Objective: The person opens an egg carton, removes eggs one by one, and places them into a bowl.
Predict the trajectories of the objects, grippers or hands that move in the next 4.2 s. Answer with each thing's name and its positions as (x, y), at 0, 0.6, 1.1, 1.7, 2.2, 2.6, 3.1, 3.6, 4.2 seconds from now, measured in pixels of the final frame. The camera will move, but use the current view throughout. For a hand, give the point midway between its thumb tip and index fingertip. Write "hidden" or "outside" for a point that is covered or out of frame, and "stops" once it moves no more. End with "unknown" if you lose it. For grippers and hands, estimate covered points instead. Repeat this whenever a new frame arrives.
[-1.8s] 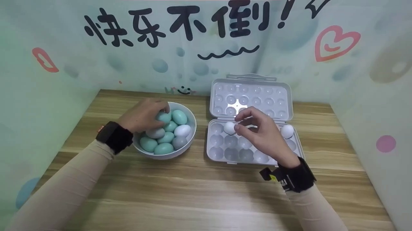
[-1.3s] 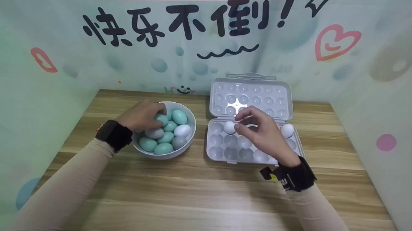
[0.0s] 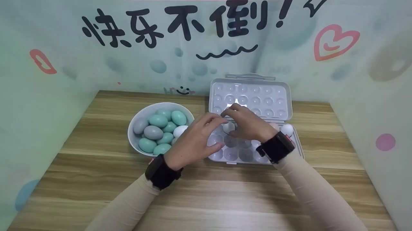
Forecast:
white egg: (229, 127) (227, 129) (227, 129) (232, 125) (227, 128) (222, 132) (200, 123) (177, 120) (173, 126)
left hand: (224, 127) (225, 131) (224, 130) (222, 124) (226, 126) (226, 128) (206, 118) (179, 117) (175, 123)
right hand: (225, 121) (222, 125) (224, 125) (227, 122) (225, 123) (221, 126) (232, 118) (240, 113) (240, 114)

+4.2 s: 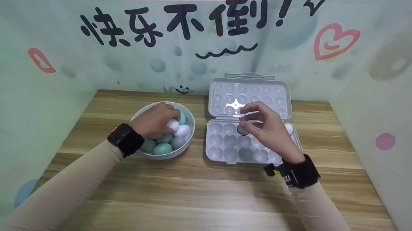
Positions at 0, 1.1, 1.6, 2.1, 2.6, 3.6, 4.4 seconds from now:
white egg: (173, 125) hidden (168, 132) stops
gray egg: (243, 129) (243, 129) (242, 129) (241, 130) (241, 130) (225, 138) (199, 122)
left hand: (174, 123) (199, 127) (223, 143) (229, 147) (228, 146) (228, 136) (205, 119)
right hand: (240, 114) (239, 120) (238, 126) (239, 127) (238, 126) (225, 131) (230, 126)

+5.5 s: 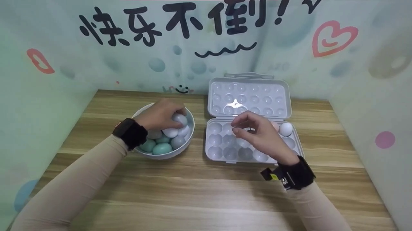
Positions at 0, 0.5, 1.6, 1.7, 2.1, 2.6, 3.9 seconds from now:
white egg: hidden hidden (257, 127) (257, 127) (255, 128) (255, 128) (236, 130)
left hand: (182, 117) (187, 116) (233, 128) (236, 130) (238, 135) (238, 135) (236, 127)
right hand: (232, 124) (232, 124) (251, 120) (252, 121) (253, 124) (253, 127) (235, 125)

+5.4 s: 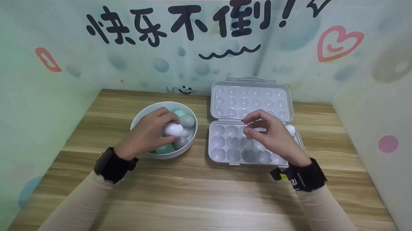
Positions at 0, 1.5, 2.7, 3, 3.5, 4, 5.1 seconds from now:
white egg: (173, 130) hidden (172, 141) stops
pinkish-brown egg: hidden (272, 132) (272, 130) (271, 131) (272, 131) (269, 124) (236, 128)
left hand: (176, 126) (190, 133) (242, 134) (242, 135) (242, 136) (242, 131) (239, 124)
right hand: (243, 123) (266, 113) (270, 127) (270, 130) (271, 129) (267, 120) (240, 123)

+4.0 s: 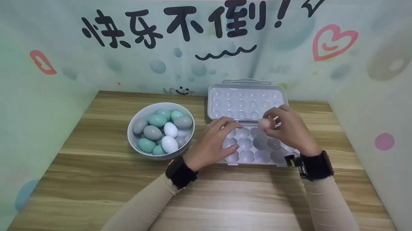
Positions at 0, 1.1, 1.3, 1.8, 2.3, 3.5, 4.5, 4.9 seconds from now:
pinkish-brown egg: (266, 124) (233, 129) (216, 123) (158, 129) (149, 142) (149, 146) stops
left hand: (239, 131) (236, 125) (221, 120) (163, 127) (155, 139) (219, 137) (236, 143) (236, 143)
right hand: (264, 120) (236, 124) (242, 121) (248, 120) (247, 121) (277, 117) (282, 133) (283, 132)

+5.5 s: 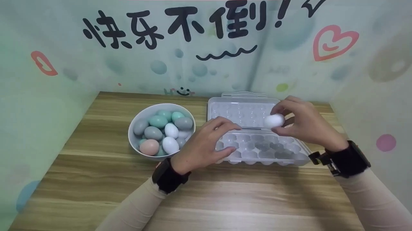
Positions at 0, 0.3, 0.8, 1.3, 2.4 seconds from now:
white egg: (274, 121) (253, 127) (236, 137) (226, 133) (171, 113)
left hand: (237, 134) (238, 129) (238, 135) (227, 130) (173, 109)
right hand: (272, 119) (252, 125) (235, 133) (236, 134) (246, 126)

